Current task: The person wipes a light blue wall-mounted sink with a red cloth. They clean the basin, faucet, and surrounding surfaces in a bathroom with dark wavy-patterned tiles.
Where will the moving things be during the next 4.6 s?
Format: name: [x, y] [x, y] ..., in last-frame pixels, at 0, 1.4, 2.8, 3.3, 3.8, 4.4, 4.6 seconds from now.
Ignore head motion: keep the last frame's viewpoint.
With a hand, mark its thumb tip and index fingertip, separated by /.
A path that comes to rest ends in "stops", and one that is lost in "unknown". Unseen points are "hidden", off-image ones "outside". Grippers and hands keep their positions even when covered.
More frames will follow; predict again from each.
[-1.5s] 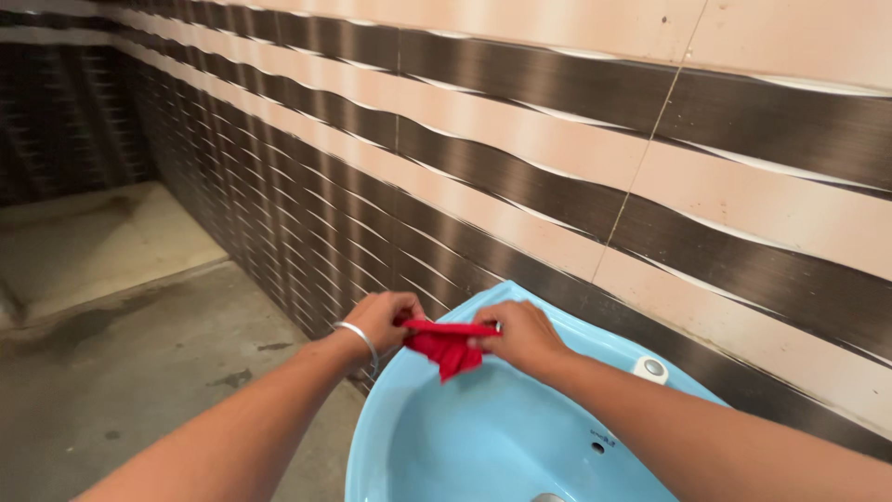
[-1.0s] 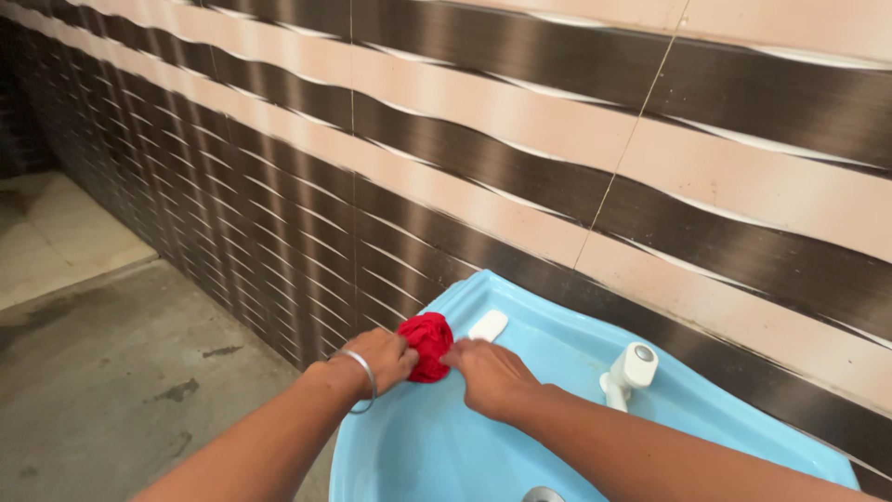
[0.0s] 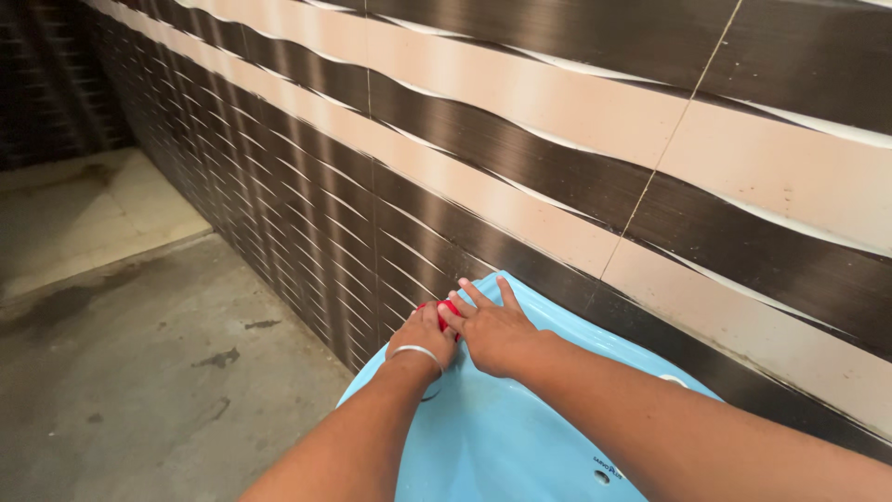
red cloth: [446, 312] [410, 331] hidden [438, 297] [477, 280] [481, 280] [471, 284]
left hand: [451, 324]/[431, 306] [416, 315]/[434, 328] [419, 309]/[437, 339] [442, 314]/[449, 300] [498, 293]/[498, 289] [486, 290]/[483, 282] [476, 301]/[469, 285]
right hand: [486, 340]/[444, 309] [416, 340]/[418, 322] [412, 333]/[415, 328] [444, 327]/[437, 310] [487, 299]/[479, 270] [491, 299]/[482, 275] [481, 308]/[473, 278]

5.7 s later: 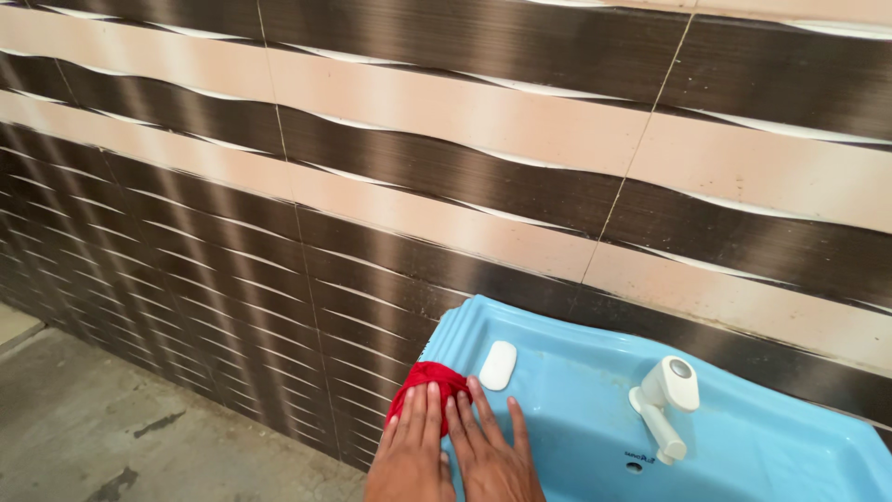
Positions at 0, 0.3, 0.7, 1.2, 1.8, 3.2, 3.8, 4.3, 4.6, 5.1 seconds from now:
red cloth: [429, 388] [445, 353] [459, 322] [488, 304] [546, 319] [570, 373] [571, 396] [671, 356] [671, 359] [670, 364]
left hand: [441, 454]/[431, 384] [455, 383]/[438, 348] [481, 329]/[453, 316] [528, 321]/[497, 305] [585, 354]/[575, 323] [613, 404]/[587, 377] [624, 425]/[588, 399] [673, 364]/[671, 371] [632, 361]/[665, 374] [623, 363]/[646, 381]
right hand: [456, 454]/[456, 397] [477, 401]/[463, 357] [500, 354]/[471, 313] [517, 362]/[503, 313] [554, 392]/[553, 335] [578, 436]/[594, 375] [595, 438]/[600, 409] [695, 385]/[688, 365] [661, 378]/[667, 365] [650, 361]/[660, 376]

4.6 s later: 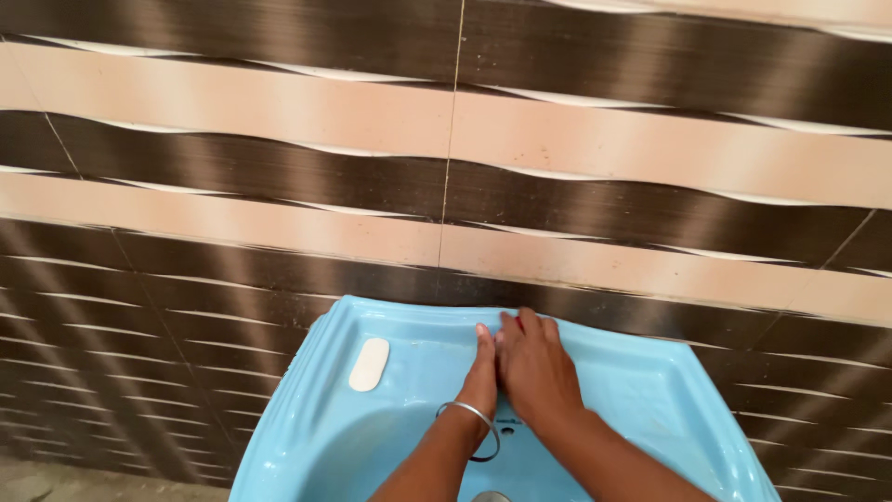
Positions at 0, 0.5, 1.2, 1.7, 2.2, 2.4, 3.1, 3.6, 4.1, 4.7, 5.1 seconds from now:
red cloth: [505, 322] [509, 326] [514, 331] [553, 293] [552, 344] [558, 353] [524, 336] [542, 352] [558, 365] [545, 358] [535, 353]
left hand: [481, 329]/[518, 333] [478, 331]/[508, 342] [507, 344]/[508, 362] [543, 289]/[561, 288] [567, 374]/[534, 319] [556, 363]/[534, 335] [532, 343]/[529, 344] [535, 345]/[533, 345] [545, 371]/[524, 347] [542, 355]/[526, 346] [551, 373]/[525, 349]
right hand: [502, 340]/[509, 326] [499, 326]/[512, 336] [515, 353]/[548, 338] [566, 278]/[541, 290] [554, 353]/[554, 346] [551, 346]/[553, 340] [533, 348]/[544, 350] [514, 339]/[524, 339] [526, 309]/[534, 327] [531, 342]/[545, 357] [510, 348]/[552, 350]

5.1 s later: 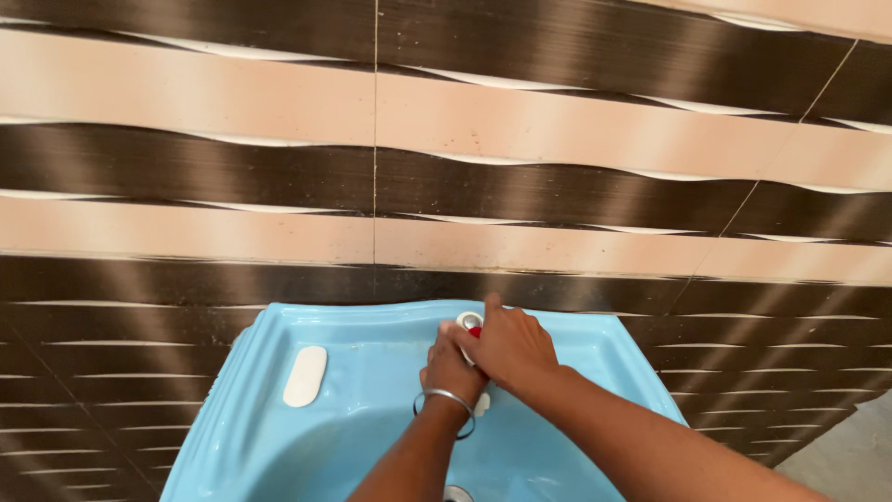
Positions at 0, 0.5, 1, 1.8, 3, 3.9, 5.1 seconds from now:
red cloth: [475, 332] [474, 321] [530, 447] [583, 360] hidden [496, 426] hidden
left hand: [492, 349]/[465, 330] [492, 370]/[459, 326] [478, 375]/[497, 384] [535, 409]/[522, 429] [395, 372]/[378, 327] [450, 413]/[457, 378] [479, 366]/[505, 392]
right hand: [451, 330]/[491, 327] [500, 345]/[473, 330] [520, 403]/[521, 428] [561, 380]/[563, 361] [382, 335]/[395, 340] [485, 412]/[488, 382] [460, 332]/[482, 313]

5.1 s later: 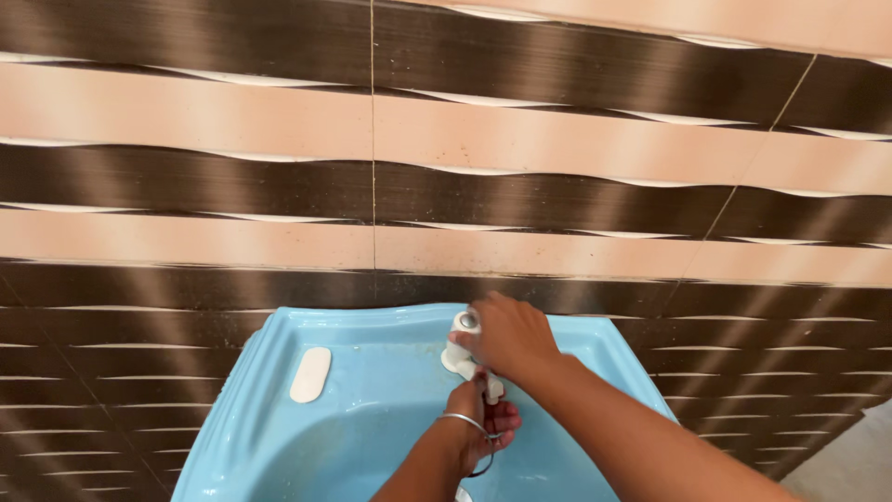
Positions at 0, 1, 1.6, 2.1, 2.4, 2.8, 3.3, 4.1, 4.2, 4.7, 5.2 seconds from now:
red cloth: hidden [511, 309] [542, 348] [484, 376] [449, 401] [431, 396] [476, 397] [452, 313] [456, 308] [450, 323] [445, 336]
white plastic swivel faucet: [466, 347] [467, 339] [467, 341] [466, 340] [462, 346] [460, 340] [455, 347] [460, 360] [463, 355] [447, 366] [456, 353]
left hand: [479, 369]/[504, 395] [517, 333]/[532, 352] [499, 332]/[515, 332] [481, 353]/[482, 370] [438, 360]/[434, 381] [423, 321]/[412, 341] [415, 373]/[400, 351] [440, 409]/[430, 403] [442, 411]/[431, 408] [455, 401]/[429, 427] [456, 403]/[435, 432]
right hand: [457, 332]/[479, 315] [514, 287]/[505, 287] [564, 329]/[540, 330] [497, 336]/[498, 354] [460, 365]/[442, 373] [429, 365]/[420, 372] [493, 358]/[481, 366] [449, 282]/[446, 302] [453, 289]/[451, 299] [437, 341]/[443, 339] [409, 296]/[439, 330]

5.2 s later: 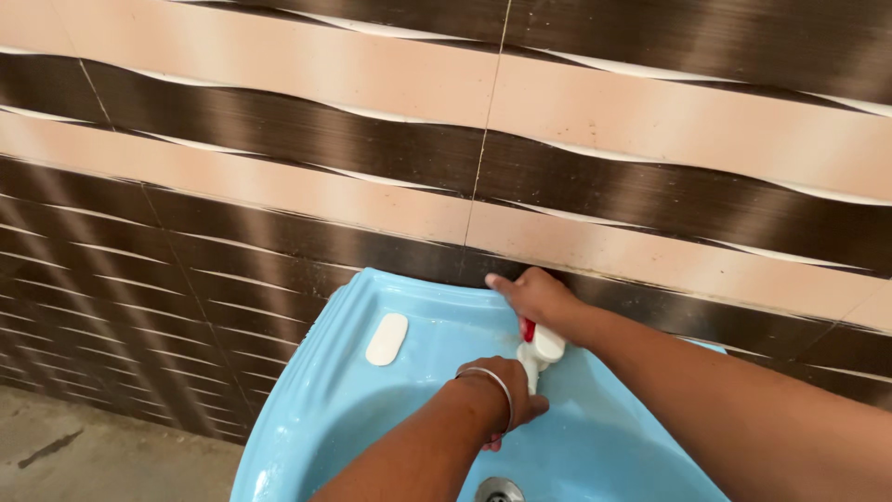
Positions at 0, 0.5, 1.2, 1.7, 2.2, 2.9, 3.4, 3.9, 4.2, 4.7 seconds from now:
red cloth: [528, 329] [566, 338] [579, 361] [617, 347] [641, 406] [644, 396] [679, 403] [665, 324] [614, 280] [582, 294]
left hand: [533, 407]/[505, 431] [537, 406]/[513, 430] [535, 338]/[530, 333] [612, 321]/[596, 317] [620, 421]/[622, 401] [663, 434]/[636, 387] [665, 424]/[650, 404] [630, 301]/[617, 310] [563, 248]/[573, 244] [550, 286]/[518, 290]
right hand: [496, 279]/[523, 321] [555, 329]/[563, 326] [596, 345]/[587, 362] [626, 309]/[616, 325] [664, 432]/[665, 397] [664, 436]/[659, 396] [689, 407]/[678, 395] [694, 285]/[667, 276] [669, 259]/[642, 254] [642, 309]/[627, 305]

